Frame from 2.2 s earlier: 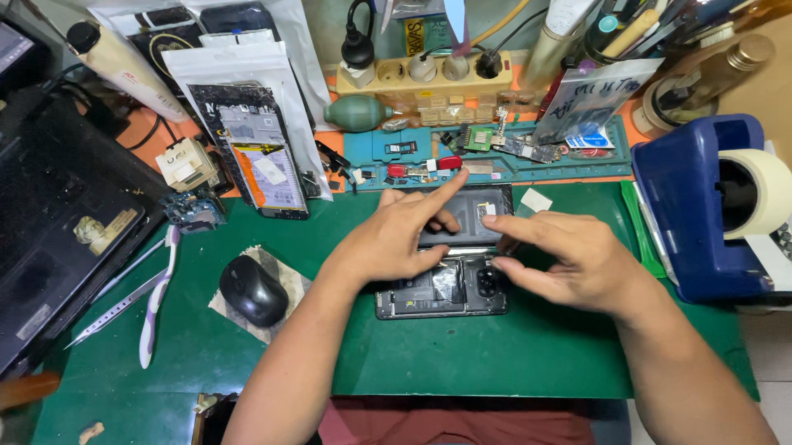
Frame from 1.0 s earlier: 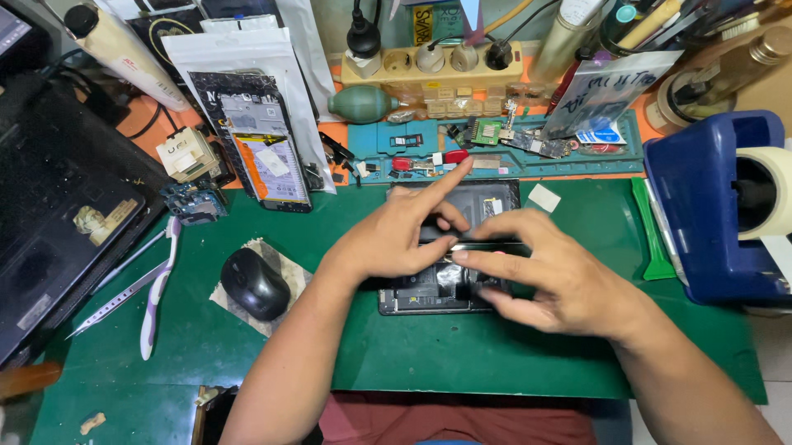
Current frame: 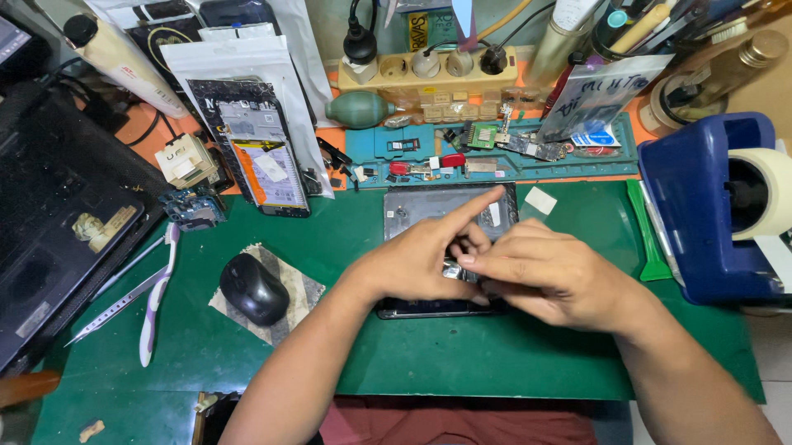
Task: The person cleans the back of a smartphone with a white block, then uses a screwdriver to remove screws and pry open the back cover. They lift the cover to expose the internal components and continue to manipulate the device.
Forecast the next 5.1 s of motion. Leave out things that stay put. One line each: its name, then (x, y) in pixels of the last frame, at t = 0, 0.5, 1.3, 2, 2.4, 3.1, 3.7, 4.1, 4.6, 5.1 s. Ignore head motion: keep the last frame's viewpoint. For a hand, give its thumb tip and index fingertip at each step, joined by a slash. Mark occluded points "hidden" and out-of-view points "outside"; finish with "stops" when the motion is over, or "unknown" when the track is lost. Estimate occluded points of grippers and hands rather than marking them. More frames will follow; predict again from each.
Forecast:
left hand: (484, 303)/(503, 191) (458, 263)/(469, 166) (458, 269)/(484, 188) (475, 301)/(504, 209) (475, 306)/(517, 217) (446, 281)/(498, 241) (458, 305)/(497, 265) (465, 324)/(495, 291) (464, 324)/(496, 289) (462, 323)/(498, 284)
right hand: (493, 292)/(469, 264) (503, 297)/(474, 268) (484, 320)/(460, 302) (508, 314)/(464, 299) (502, 306)/(463, 288) (475, 329)/(494, 298) (506, 315)/(504, 315) (526, 325)/(544, 326) (522, 326)/(540, 329) (528, 335)/(514, 323)

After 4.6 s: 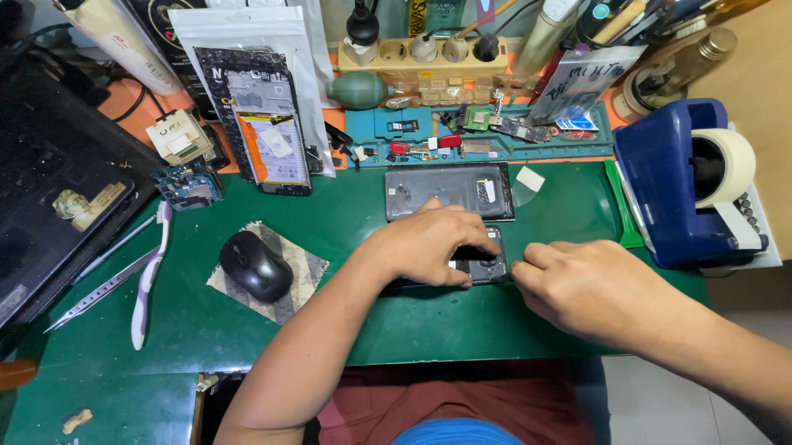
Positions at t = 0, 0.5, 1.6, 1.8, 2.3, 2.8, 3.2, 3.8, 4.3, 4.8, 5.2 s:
precision screwdriver with red cap: hidden hidden hidden hidden hidden hidden (519, 235) (509, 272) hidden hidden hidden
left hand: (468, 288)/(497, 255) (466, 287)/(499, 251) (466, 288)/(499, 253) (467, 287)/(499, 251) (465, 288)/(501, 253) (477, 289)/(499, 259) (466, 211)/(469, 198) (465, 218)/(474, 189) (466, 219)/(475, 191) (472, 247)/(491, 214) (479, 261)/(494, 232)
right hand: (524, 285)/(541, 286) (529, 293)/(516, 283) (532, 287)/(494, 273) (534, 282)/(502, 266) (528, 291)/(507, 283) (526, 270)/(529, 267) (539, 244)/(531, 234) (519, 276)/(536, 275) (509, 267)/(537, 277) (491, 281)/(513, 251) (497, 280)/(513, 249)

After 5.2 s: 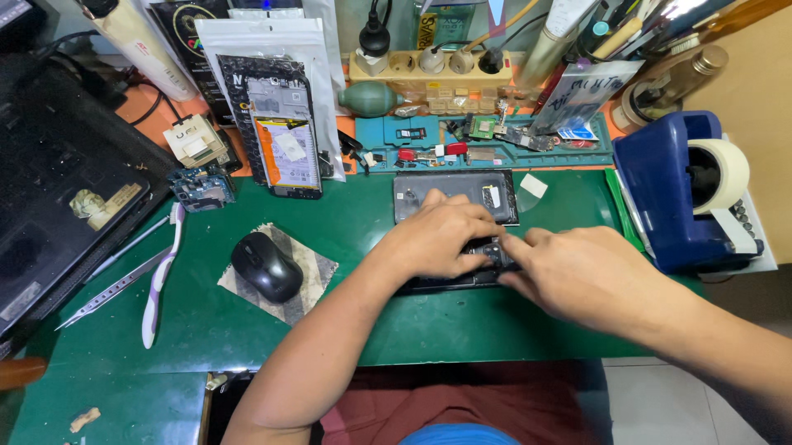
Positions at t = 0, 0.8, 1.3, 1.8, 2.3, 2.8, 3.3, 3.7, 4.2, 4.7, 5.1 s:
right hand: (505, 280)/(521, 250) (539, 271)/(547, 270) (531, 266)/(548, 266) (524, 270)/(527, 265) (523, 267)/(527, 244) (540, 258)/(535, 251) (553, 269)/(524, 259) (554, 284)/(556, 282) (544, 282)/(554, 284) (530, 292)/(537, 284) (519, 283)/(534, 265)

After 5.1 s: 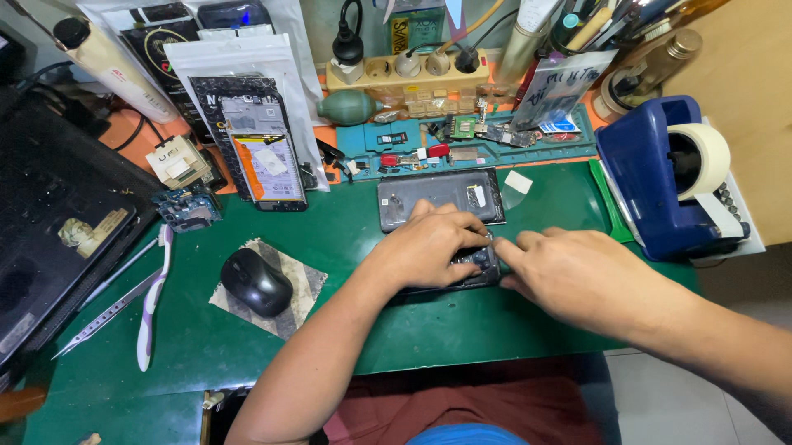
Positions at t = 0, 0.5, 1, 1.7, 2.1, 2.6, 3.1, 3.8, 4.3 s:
precision screwdriver with red cap: hidden hidden hidden hidden (509, 224) (514, 224) (552, 224) (564, 225) (558, 240)
clear plastic pick with white label: (519, 183) (519, 183) (519, 183) (519, 183) (519, 183) (519, 183) (519, 183) (519, 183) (521, 208)
left hand: (476, 271)/(491, 246) (476, 272)/(489, 246) (476, 273)/(488, 247) (470, 266)/(474, 233) (461, 268)/(465, 234) (459, 276)/(453, 235) (448, 299)/(436, 235) (446, 308)/(442, 242) (470, 287)/(448, 242)
right hand: (505, 282)/(519, 263) (527, 277)/(521, 271) (522, 276)/(515, 260) (550, 265)/(541, 264) (526, 230)/(536, 234) (530, 227)/(542, 230) (556, 231)/(559, 225) (571, 230)/(571, 225) (563, 250)/(562, 242)

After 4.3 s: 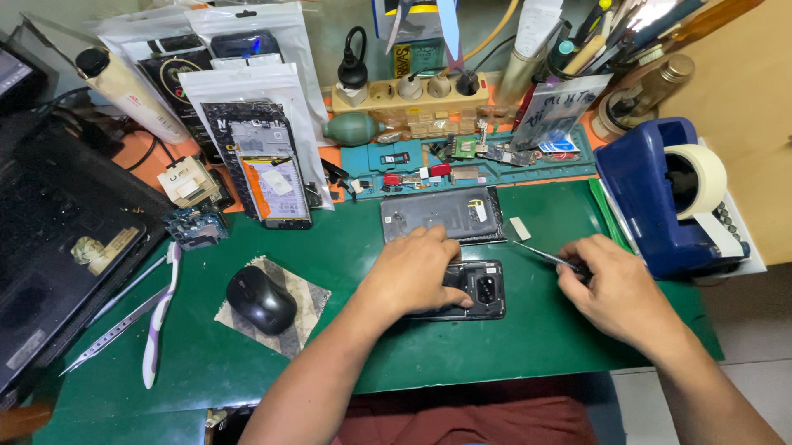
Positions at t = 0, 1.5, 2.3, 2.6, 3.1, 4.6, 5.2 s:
black smartphone with exposed internals: (442, 290) (448, 291) (444, 268) (430, 249) (442, 254) (446, 244) (453, 232)
precision screwdriver with red cap: (557, 260) (576, 199) (590, 173) stops
clear plastic pick with white label: (520, 229) hidden hidden (571, 206) stops
left hand: (470, 306)/(449, 261) (471, 327)/(466, 248) (471, 289)/(446, 234) (458, 266)/(439, 209) (453, 253)/(454, 206) (436, 216)/(457, 192) (434, 209)/(458, 182)
right hand: (562, 270)/(562, 262) (553, 209)/(572, 188) (503, 225)/(492, 203) (470, 234)/(462, 201) (470, 238)/(468, 201) (474, 228)/(474, 200) (466, 218)/(467, 204)

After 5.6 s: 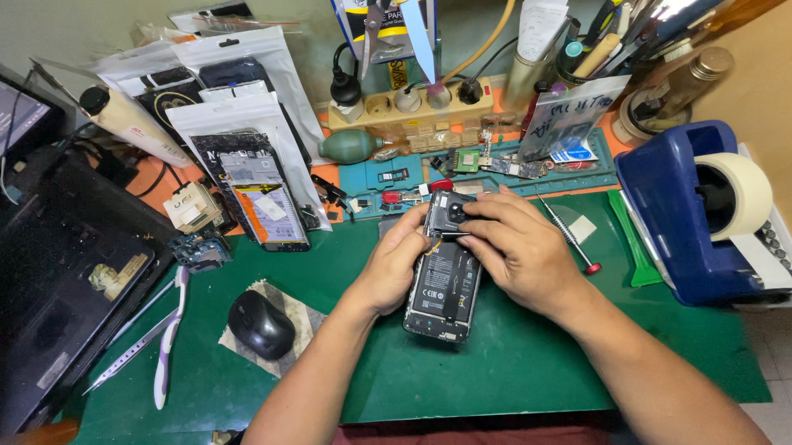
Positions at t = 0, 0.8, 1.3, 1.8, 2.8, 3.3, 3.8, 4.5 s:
black smartphone with exposed internals: (448, 267) (454, 256) (455, 258) (456, 262) (477, 274) (478, 275) (466, 275) (445, 276)
left hand: (430, 239)/(449, 205) (437, 238)/(451, 197) (440, 240)/(454, 199) (438, 240)/(451, 202) (440, 243)/(446, 202) (437, 241)/(445, 205) (427, 228)/(441, 199) (417, 225)/(438, 195)
right hand: (461, 236)/(462, 227) (471, 241)/(478, 239) (475, 244)/(483, 242) (474, 238)/(483, 238) (459, 243)/(449, 230) (459, 244)/(448, 233) (458, 245)/(449, 224) (460, 249)/(450, 236)

